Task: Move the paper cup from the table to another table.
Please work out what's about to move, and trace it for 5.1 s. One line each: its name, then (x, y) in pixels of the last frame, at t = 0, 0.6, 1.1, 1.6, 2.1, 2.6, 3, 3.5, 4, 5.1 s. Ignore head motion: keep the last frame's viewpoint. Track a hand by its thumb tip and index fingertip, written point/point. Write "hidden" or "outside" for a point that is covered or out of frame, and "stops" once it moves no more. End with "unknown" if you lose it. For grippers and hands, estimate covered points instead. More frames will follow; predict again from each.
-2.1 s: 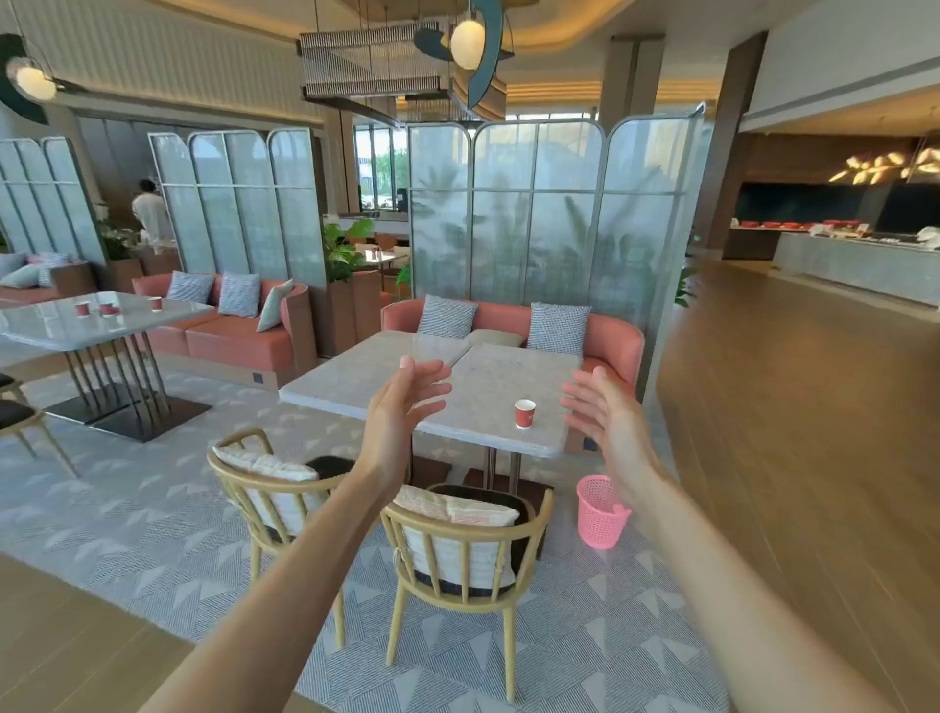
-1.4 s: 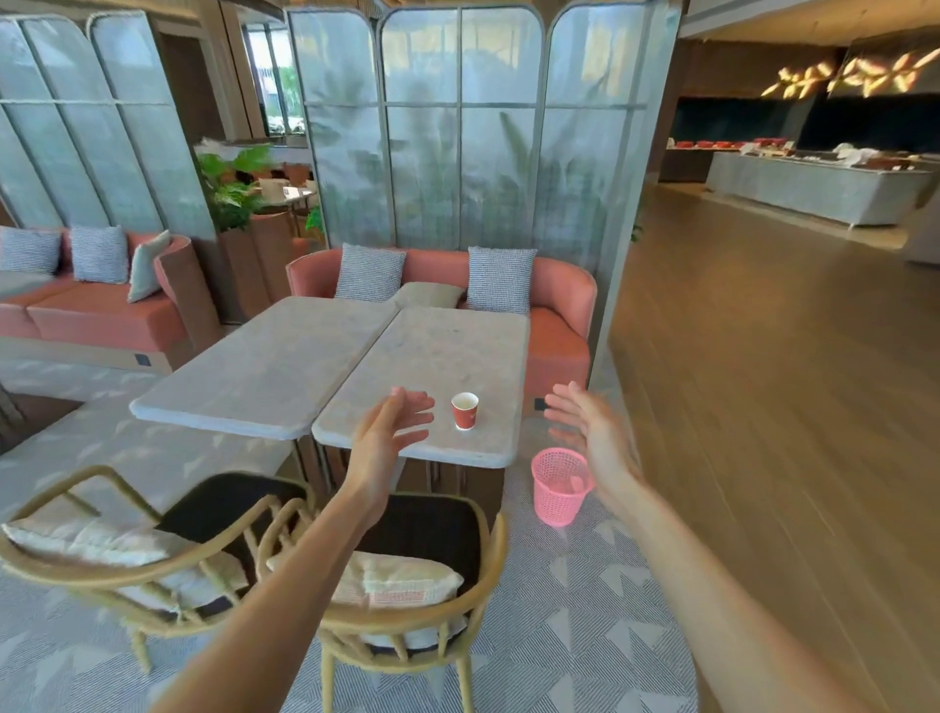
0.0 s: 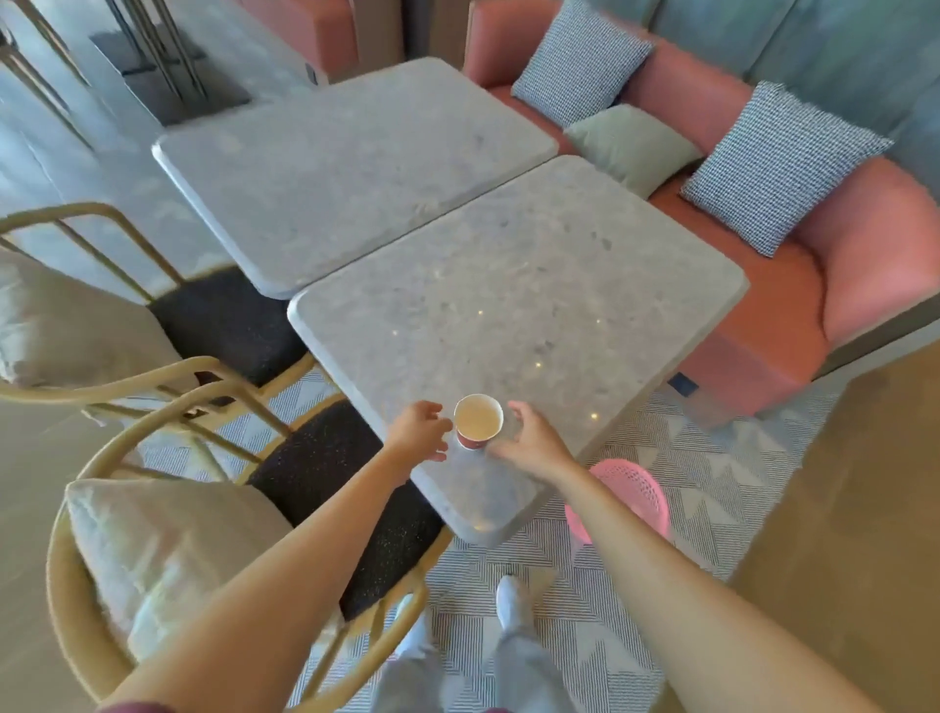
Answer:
red paper cup: (477, 422) (472, 417) (372, 441) outside hidden hidden hidden hidden outside outside
left hand: (447, 427)/(437, 410) (460, 434)/(461, 422) (322, 449)/(337, 442) outside unknown
right hand: (480, 453)/(509, 408) (482, 449)/(481, 391) (362, 479)/(365, 404) outside unknown

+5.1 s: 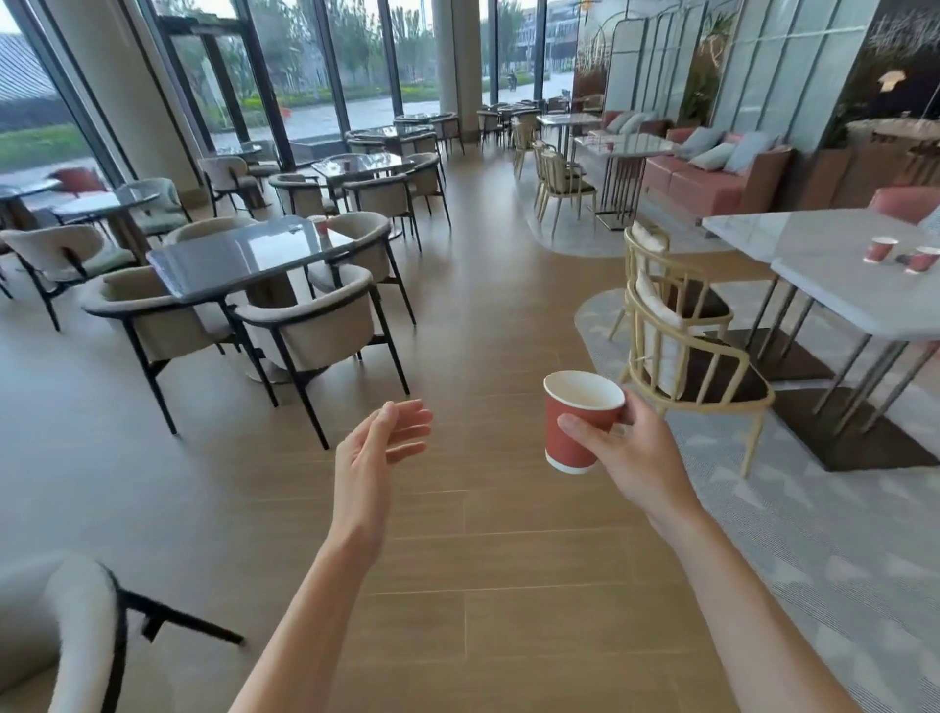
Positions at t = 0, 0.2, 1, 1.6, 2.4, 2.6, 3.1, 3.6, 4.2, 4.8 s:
red paper cup: (580, 420) (539, 325) (454, 204) (472, 181) (469, 148) (472, 145) (482, 133) (476, 126) (484, 122) (481, 115)
left hand: (387, 409)/(424, 409) (396, 312)/(423, 316) (384, 187)/(398, 189) (424, 173)/(432, 173) (439, 143)/(442, 145) (445, 139)/(448, 141) (454, 128)/(457, 130) (453, 126)/(456, 126) (464, 117)/(466, 118) (462, 114)/(464, 114)
right hand: (561, 419)/(583, 387) (524, 324)/(542, 305) (446, 204)/(458, 195) (465, 180)/(474, 177) (463, 148)/(471, 145) (467, 144)/(475, 142) (478, 134)/(483, 130) (471, 125)/(478, 125) (480, 122)/(485, 119) (478, 114)/(482, 114)

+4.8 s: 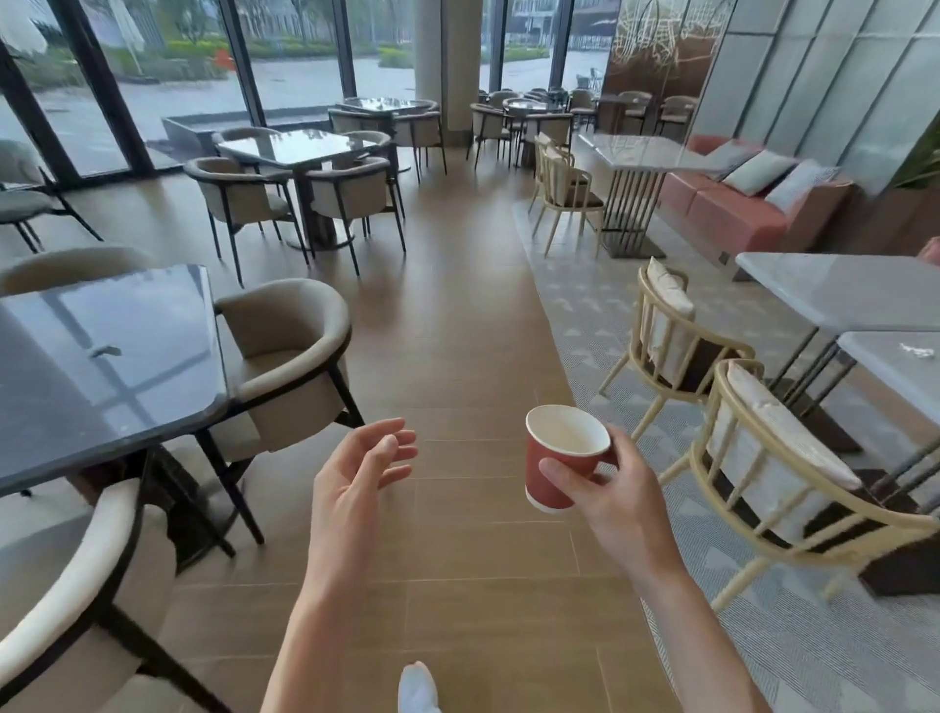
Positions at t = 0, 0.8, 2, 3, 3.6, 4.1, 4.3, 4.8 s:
red paper cup: (562, 457) (473, 206) (447, 116) (460, 99) (474, 96) (486, 87) (487, 88) (492, 81)
left hand: (389, 439)/(406, 427) (416, 184)/(423, 185) (415, 106)/(421, 105) (435, 92)/(439, 92) (454, 90)/(457, 89) (470, 80)/(472, 82) (472, 83)/(474, 84) (480, 79)/(482, 79)
right hand: (543, 467)/(570, 422) (463, 205)/(479, 196) (443, 116)/(450, 111) (456, 99)/(462, 94) (470, 95)/(477, 93) (483, 85)/(488, 85) (484, 86)/(489, 88) (489, 80)/(494, 80)

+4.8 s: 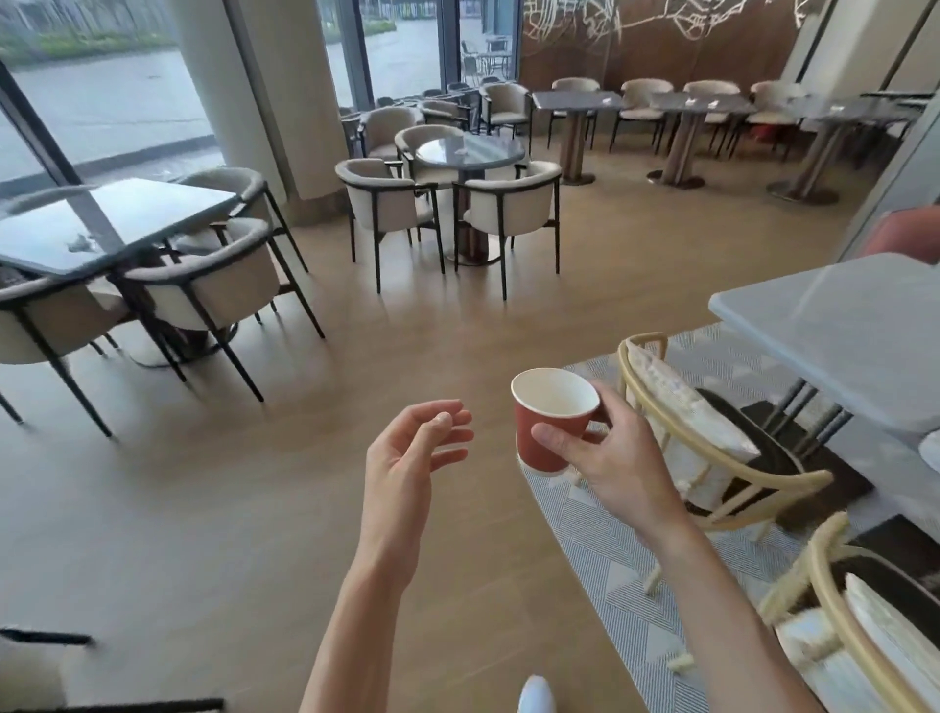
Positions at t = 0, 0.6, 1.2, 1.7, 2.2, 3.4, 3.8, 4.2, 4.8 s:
red paper cup: (551, 420) (549, 210) (565, 147) (596, 134) (604, 106) (620, 71) (615, 75) (606, 63) (579, 55)
left hand: (441, 421)/(462, 413) (463, 206)/(476, 203) (517, 149)/(525, 146) (561, 135)/(568, 134) (578, 106)/(584, 106) (601, 71)/(605, 70) (600, 74)/(604, 72) (594, 62)/(598, 61) (569, 54)/(571, 54)
right hand: (534, 429)/(554, 383) (540, 212)/(555, 200) (560, 152)/(574, 147) (591, 137)/(602, 135) (601, 110)/(608, 108) (619, 73)/(623, 74) (613, 76)/(617, 76) (604, 63)/(608, 64) (578, 55)/(579, 55)

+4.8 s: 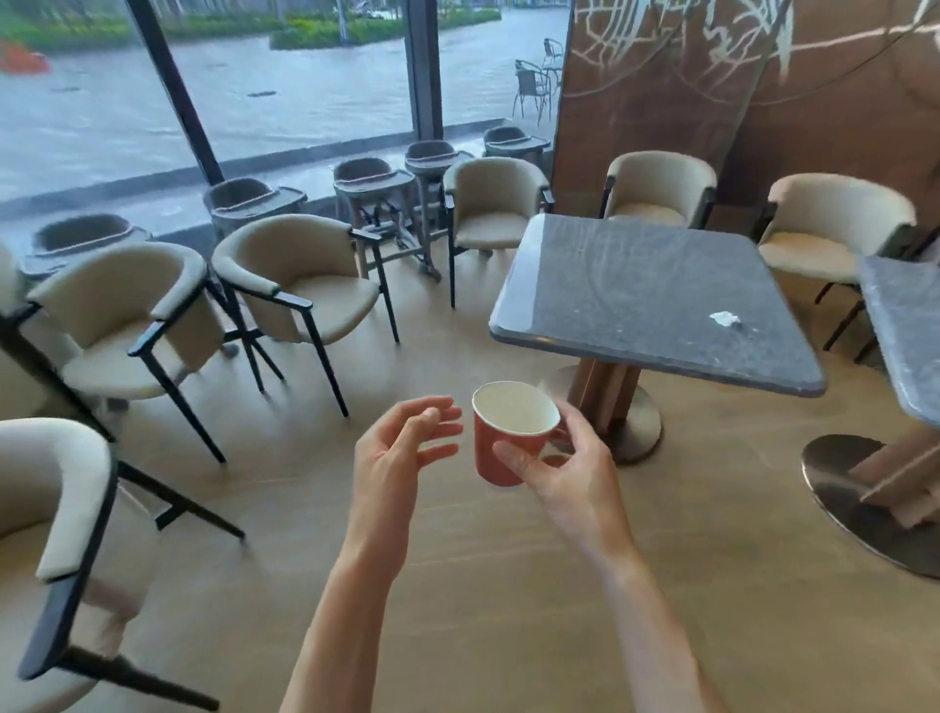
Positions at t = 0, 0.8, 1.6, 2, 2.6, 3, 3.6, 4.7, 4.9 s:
red paper cup: (513, 432) (451, 216) (500, 164) (526, 158) (555, 168) (560, 196) (556, 192) hidden hidden
left hand: (429, 414)/(452, 406) (417, 203)/(428, 199) (471, 149)/(479, 147) (512, 146)/(517, 145) (548, 163)/(555, 162) (554, 192)/(559, 194) (561, 184)/(565, 188) (436, 154)/(434, 163) (394, 174)/(389, 184)
right hand: (495, 446)/(528, 401) (443, 224)/(461, 206) (492, 171)/(510, 164) (518, 165)/(540, 159) (545, 179)/(567, 176) (551, 202)/(573, 203) (553, 201)/(576, 206) (377, 178)/(379, 183) (340, 189)/(338, 202)

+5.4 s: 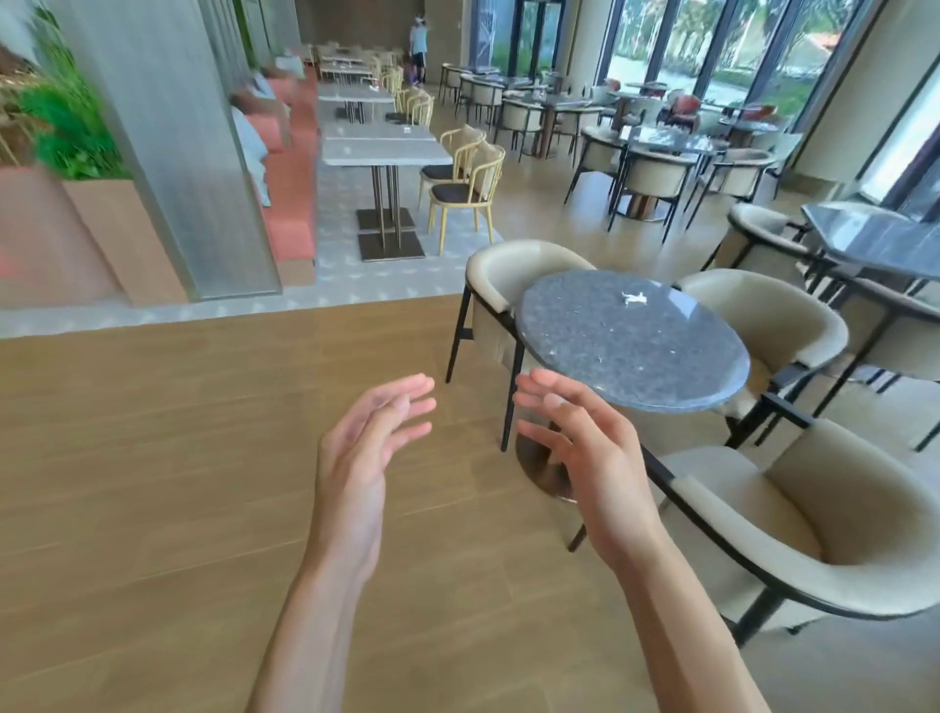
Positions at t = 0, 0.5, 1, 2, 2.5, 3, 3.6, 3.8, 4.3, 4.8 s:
left hand: (400, 405)/(427, 386) (365, 256)/(381, 255) (326, 171)/(338, 173) (395, 99)/(401, 103) (454, 93)/(462, 98) (495, 79)/(501, 81) (524, 67)/(528, 69) (531, 69)/(535, 71) (558, 62)/(562, 63) (559, 61)/(562, 63)
right hand: (545, 399)/(528, 379) (446, 253)/(438, 250) (390, 181)/(384, 177) (427, 112)/(427, 112) (480, 106)/(480, 107) (515, 91)/(515, 89) (544, 73)/(542, 70) (548, 73)/(547, 71) (573, 64)/(572, 63) (574, 65)/(573, 64)

